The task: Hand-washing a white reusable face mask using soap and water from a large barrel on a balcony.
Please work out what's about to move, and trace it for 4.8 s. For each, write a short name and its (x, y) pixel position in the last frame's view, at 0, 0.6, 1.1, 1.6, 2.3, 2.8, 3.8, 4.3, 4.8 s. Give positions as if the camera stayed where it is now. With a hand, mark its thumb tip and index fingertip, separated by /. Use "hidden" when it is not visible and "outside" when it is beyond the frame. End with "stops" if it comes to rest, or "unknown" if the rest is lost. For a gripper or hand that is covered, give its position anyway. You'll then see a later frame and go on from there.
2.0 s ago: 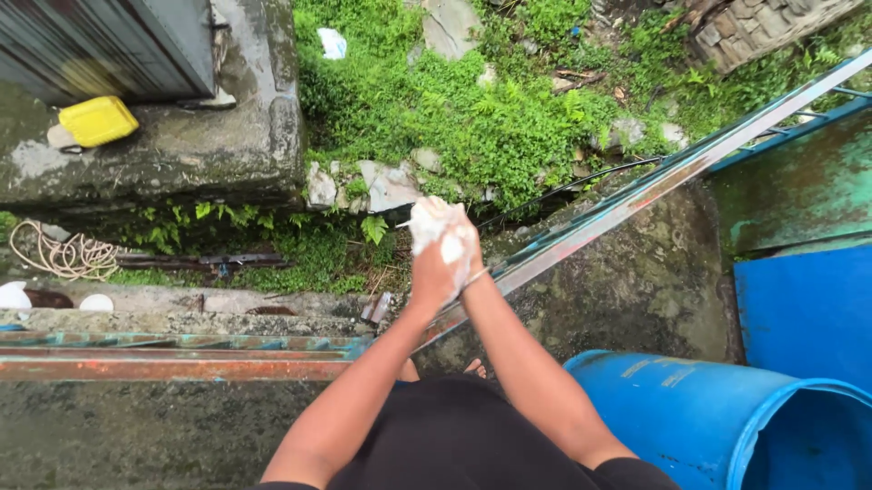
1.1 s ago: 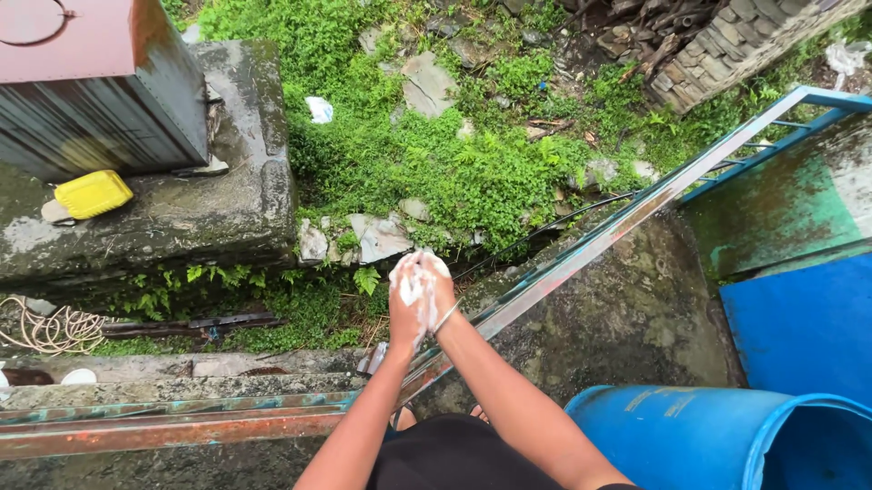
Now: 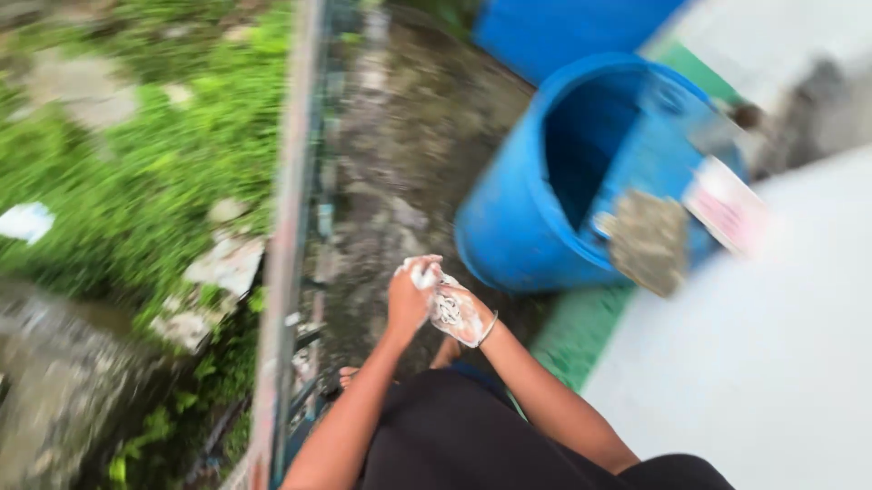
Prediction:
white stringy cloth bundle (face mask): (450, 309) (604, 336) (577, 376) (533, 379) (494, 390) (484, 346) (519, 358) (460, 429) (250, 475)
grey mug: hidden (742, 130) (742, 130) (736, 124) (539, 178) (518, 169) (566, 173) (508, 366) (386, 450)
left hand: (435, 268)/(437, 261) (670, 193)/(674, 194) (708, 123)/(703, 115) (716, 135)/(710, 136) (530, 182)/(525, 178) (503, 192)/(498, 189) (554, 150)/(548, 155) (483, 338)/(489, 347) (400, 422)/(394, 420)
right hand: (452, 287)/(437, 274) (622, 314)/(614, 329) (605, 375)/(596, 370) (556, 393)/(553, 382) (513, 407)/(511, 396) (499, 364)/(495, 351) (534, 378)/(545, 368) (453, 475)/(449, 447) outside

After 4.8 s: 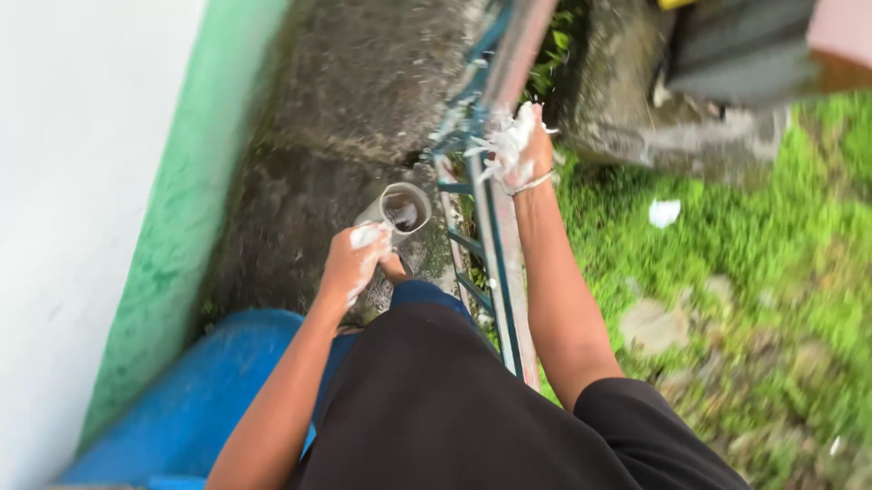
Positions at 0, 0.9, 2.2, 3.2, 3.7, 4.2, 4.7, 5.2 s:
white stringy cloth bundle (face mask): (508, 142) (547, 142) (554, 145) (510, 140) (595, 151) (693, 163) (587, 150) (568, 118)
grey mug: (396, 214) (441, 166) (451, 149) (398, 145) (604, 124) (655, 98) (624, 50) (371, 180)
left hand: (386, 237)/(391, 232) (453, 171)/(437, 179) (445, 155)/(436, 175) (381, 162)/(380, 163) (558, 143)/(562, 120) (651, 139)/(656, 126) (606, 81)/(593, 106) (365, 196)/(362, 222)
right hand: (533, 106)/(516, 115) (556, 135)/(553, 120) (557, 120)/(549, 129) (537, 101)/(537, 128) (598, 121)/(565, 106) (701, 142)/(694, 120) (600, 138)/(599, 135) (588, 96)/(574, 105)

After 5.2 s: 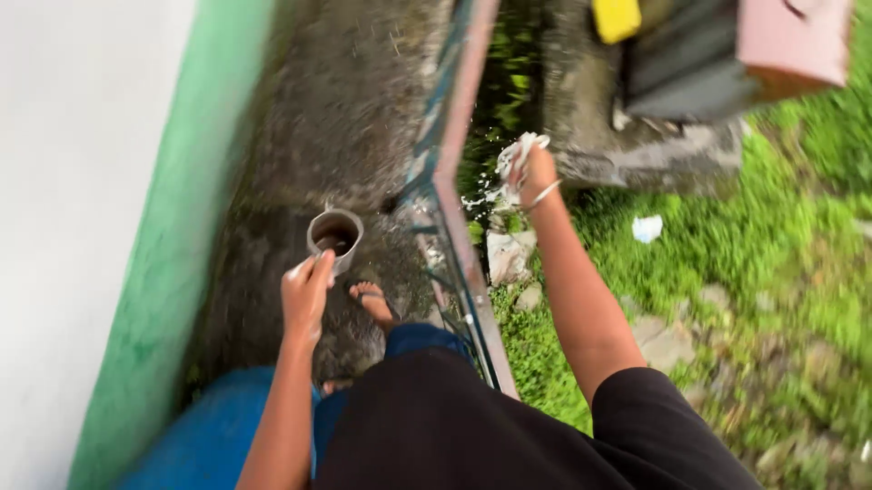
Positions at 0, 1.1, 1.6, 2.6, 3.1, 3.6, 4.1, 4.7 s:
white stringy cloth bundle (face mask): (518, 159) (269, 359) (367, 357) (451, 355) (578, 314) (567, 300) (553, 317) (613, 348)
grey mug: (334, 240) outside (316, 472) (403, 472) (490, 401) (544, 369) (525, 372) (545, 388)
left hand: (329, 255)/(329, 280) outside (318, 451)/(309, 454) outside/(400, 486) (496, 408)/(485, 399) (538, 383)/(521, 379) (543, 390)/(519, 383) (535, 395)/(521, 407)
right hand: (532, 139)/(521, 148) (247, 328)/(243, 351) (348, 335)/(347, 344) (456, 331)/(448, 338) (593, 302)/(583, 316) (581, 284)/(575, 296) (565, 296)/(564, 305) (612, 340)/(616, 331)

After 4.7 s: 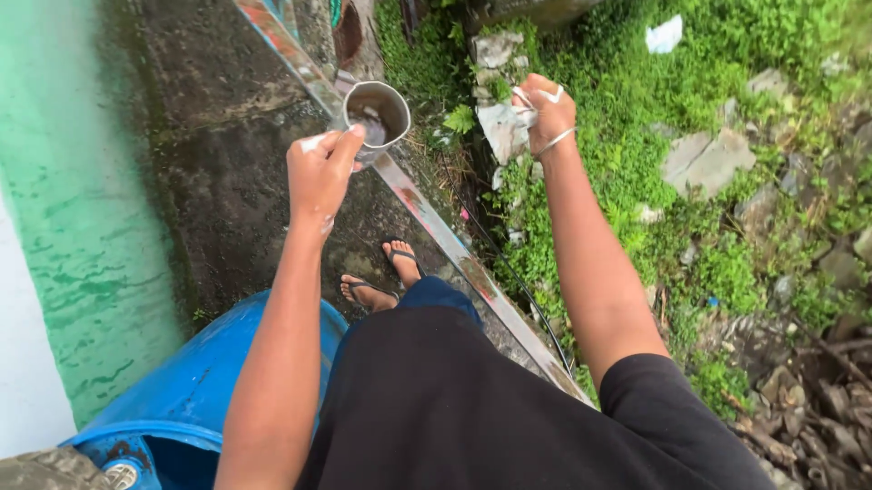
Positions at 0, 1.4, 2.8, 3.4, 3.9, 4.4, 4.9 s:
white stringy cloth bundle (face mask): (534, 99) (559, 146) hidden (154, 171) (192, 164) (264, 147) (244, 194)
grey mug: (373, 120) (631, 111) (352, 120) (245, 483) (260, 445) (272, 415) (282, 390)
left hand: (358, 129)/(361, 157) (612, 26)/(607, 47) (342, 152)/(320, 110) outside/(233, 483) (288, 405)/(294, 409) (324, 383)/(320, 383) (298, 400)/(273, 393)
right hand: (528, 90)/(530, 77) (672, 113)/(623, 94) (523, 9)/(524, 47) (85, 121)/(117, 129) (175, 169)/(177, 142) (284, 159)/(260, 117) (209, 161)/(249, 184)

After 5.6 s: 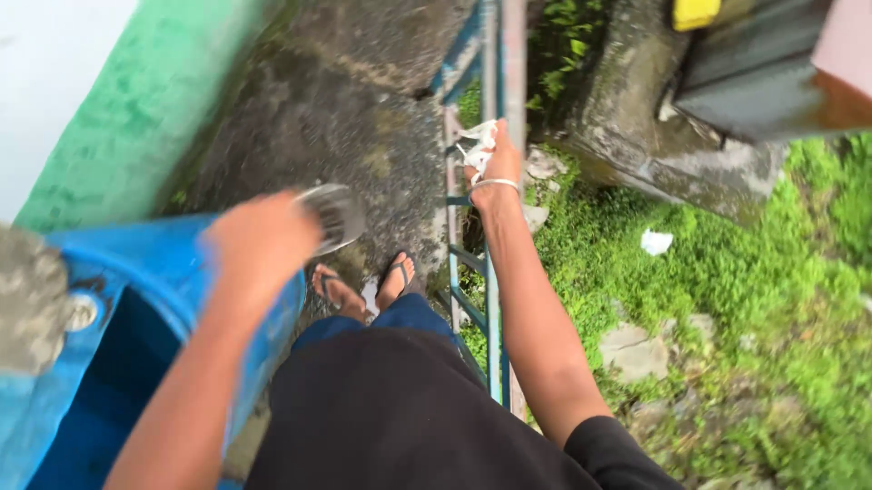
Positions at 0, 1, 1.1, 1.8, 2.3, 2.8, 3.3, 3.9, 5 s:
white stringy cloth bundle (face mask): (480, 147) (606, 197) (614, 201) (614, 202) (567, 177) (643, 181) (560, 133) (379, 144) (350, 183)
grey mug: (324, 220) (582, 203) (580, 197) (585, 187) (544, 93) (688, 117) (493, 117) (217, 358) (201, 362)
left hand: (299, 220)/(294, 220) (579, 187)/(565, 184) (588, 183)/(559, 185) (582, 170)/(577, 164) (539, 128)/(536, 119) (671, 112)/(675, 113) (471, 131)/(482, 108) (207, 370)/(222, 370) (263, 295)/(257, 293)
right hand: (503, 121)/(490, 139) (629, 193)/(620, 199) (640, 194)/(635, 189) (625, 198)/(629, 186) (593, 168)/(577, 159) (633, 159)/(625, 144) (594, 116)/(576, 117) (372, 113)/(362, 125) (337, 165)/(337, 165)

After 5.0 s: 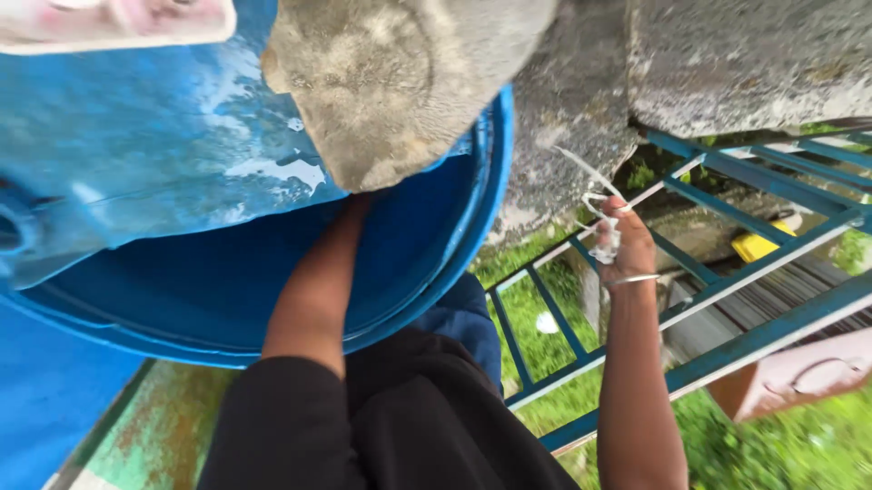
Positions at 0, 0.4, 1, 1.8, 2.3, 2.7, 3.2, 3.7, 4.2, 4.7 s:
white stringy cloth bundle (face mask): (606, 229) (636, 249) (731, 340) (727, 408) (750, 383) (727, 265) (639, 172) (645, 248) (686, 199) (732, 127)
grey mug: (345, 233) (346, 237) (708, 369) (736, 440) (763, 403) (579, 325) (477, 332) (579, 278) (806, 212) (188, 258)
left hand: (384, 161)/(376, 149) (327, 248)/(335, 211) (709, 368)/(699, 348) (755, 450)/(759, 426) (764, 395)/(790, 386) (558, 333)/(594, 294) (446, 348)/(477, 296) (551, 278)/(592, 230) (789, 192)/(848, 165) (176, 298)/(127, 220)
right hand: (621, 208)/(615, 201) (672, 236)/(656, 237) (763, 349)/(765, 323) (754, 427)/(759, 422) (786, 397)/(766, 403) (785, 261)/(758, 270) (678, 151)/(654, 185) (679, 217)/(681, 212) (763, 173)/(751, 159) (816, 80)/(808, 122)

